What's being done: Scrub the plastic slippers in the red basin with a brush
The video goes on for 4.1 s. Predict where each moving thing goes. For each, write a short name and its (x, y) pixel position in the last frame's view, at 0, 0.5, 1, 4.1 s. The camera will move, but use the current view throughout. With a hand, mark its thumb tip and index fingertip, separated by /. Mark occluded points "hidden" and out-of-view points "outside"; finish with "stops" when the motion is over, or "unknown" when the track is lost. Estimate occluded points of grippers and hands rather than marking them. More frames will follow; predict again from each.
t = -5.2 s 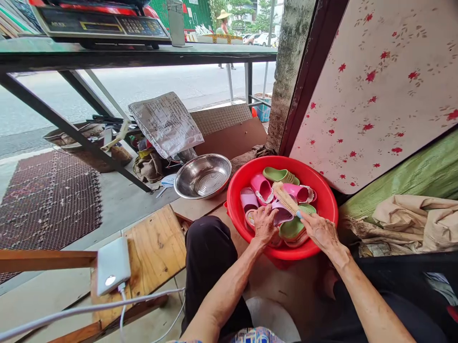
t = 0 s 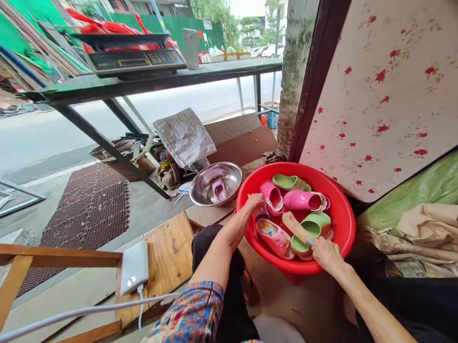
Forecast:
wooden scrub brush with blue handle: (299, 231) (314, 221) (325, 224) (314, 226)
lilac plastic slipper: (260, 213) (275, 192) (286, 219) (293, 231)
left hand: (267, 209)/(265, 202) (279, 194)/(282, 193) (289, 214)/(295, 208) (286, 238)/(288, 232)
right hand: (316, 248)/(313, 245) (328, 238)/(326, 240) (341, 247)/(338, 246) (330, 246)/(327, 240)

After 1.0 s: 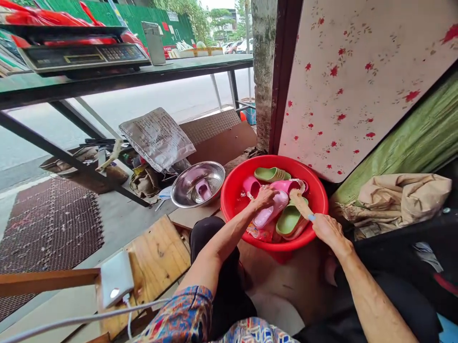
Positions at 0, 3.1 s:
wooden scrub brush with blue handle: (303, 207) (294, 210)
lilac plastic slipper: (270, 209) (278, 218)
left hand: (271, 202)/(277, 196) (270, 225)/(272, 219)
right hand: (316, 224)/(314, 224) (307, 224)/(305, 220)

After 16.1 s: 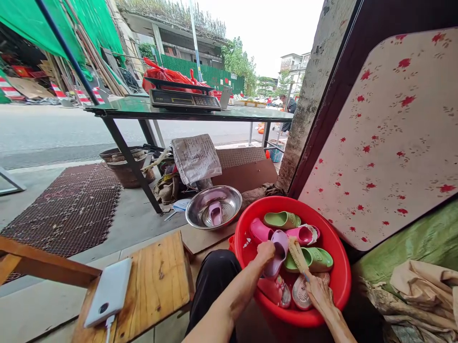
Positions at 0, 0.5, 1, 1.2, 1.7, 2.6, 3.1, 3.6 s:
wooden scrub brush with blue handle: (300, 261) (307, 278) (301, 264) (300, 259) (304, 259) (283, 256) (290, 256) (302, 256)
right hand: (310, 284)/(305, 281) (317, 294)/(313, 292) (307, 283)/(303, 276) (310, 281)/(304, 269) (316, 277)/(312, 270) (300, 275)/(294, 265) (303, 278)/(297, 269) (311, 278)/(310, 274)

